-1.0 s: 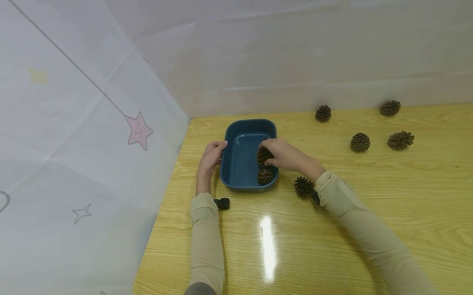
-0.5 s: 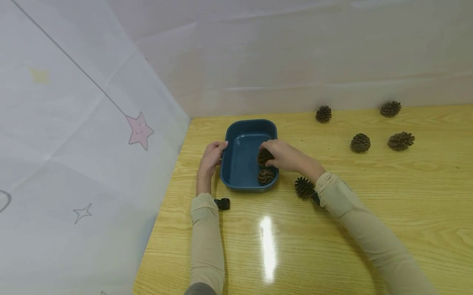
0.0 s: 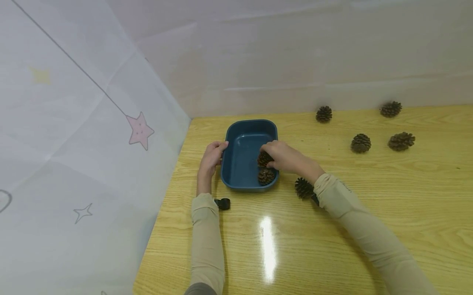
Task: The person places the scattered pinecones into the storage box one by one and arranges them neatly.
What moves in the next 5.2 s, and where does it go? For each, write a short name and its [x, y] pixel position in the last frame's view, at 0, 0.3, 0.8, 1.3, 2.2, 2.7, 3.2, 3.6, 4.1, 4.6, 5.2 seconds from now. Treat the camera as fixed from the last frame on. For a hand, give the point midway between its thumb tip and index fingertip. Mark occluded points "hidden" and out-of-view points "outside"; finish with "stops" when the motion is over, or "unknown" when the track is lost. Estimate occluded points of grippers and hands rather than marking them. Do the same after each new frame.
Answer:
right hand: [257, 160] [258, 160] [258, 157] [263, 153] [276, 141] [286, 137] [292, 134] unknown

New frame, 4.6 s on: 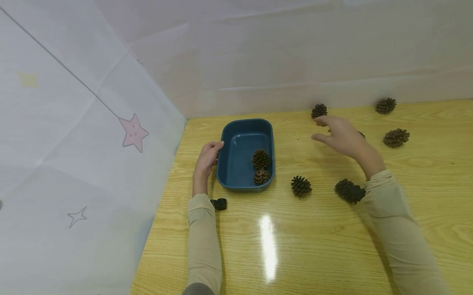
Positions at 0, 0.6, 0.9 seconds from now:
right hand: [306, 129] [313, 125] [318, 123]

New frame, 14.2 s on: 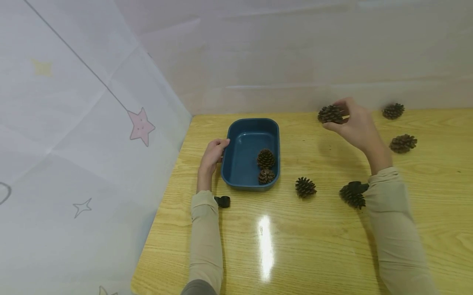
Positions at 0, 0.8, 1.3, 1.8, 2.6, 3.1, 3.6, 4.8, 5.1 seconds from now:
brown pinecone: [332, 115] [327, 116] [320, 117] [313, 119] [307, 119] [305, 121] [302, 121] [294, 123] [291, 124]
right hand: [322, 114] [315, 116] [307, 116] [300, 118] [295, 120] [293, 121] [290, 122] [283, 123] [281, 124]

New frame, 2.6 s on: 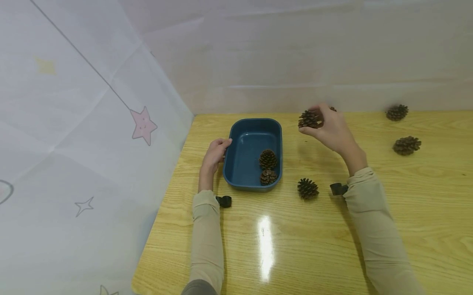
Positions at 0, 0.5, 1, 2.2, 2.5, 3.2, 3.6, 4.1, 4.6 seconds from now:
brown pinecone: [310, 120] [308, 121] [305, 122] [297, 124] [293, 125] [286, 129] [281, 132] [277, 132] [275, 133]
right hand: [298, 120] [296, 121] [292, 122] [285, 124] [284, 125] [275, 130] [270, 134] [268, 134] [264, 134]

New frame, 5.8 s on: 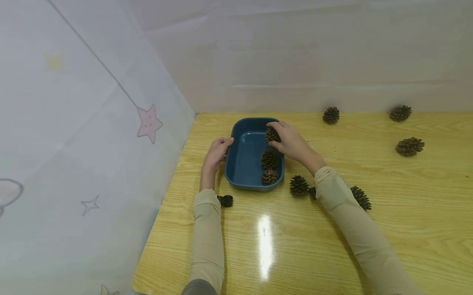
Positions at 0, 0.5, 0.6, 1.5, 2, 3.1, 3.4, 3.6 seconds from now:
brown pinecone: [273, 135] [253, 145] stops
right hand: [261, 135] [263, 138] [263, 138] [273, 141] [282, 145] [289, 163] [288, 167] [287, 168]

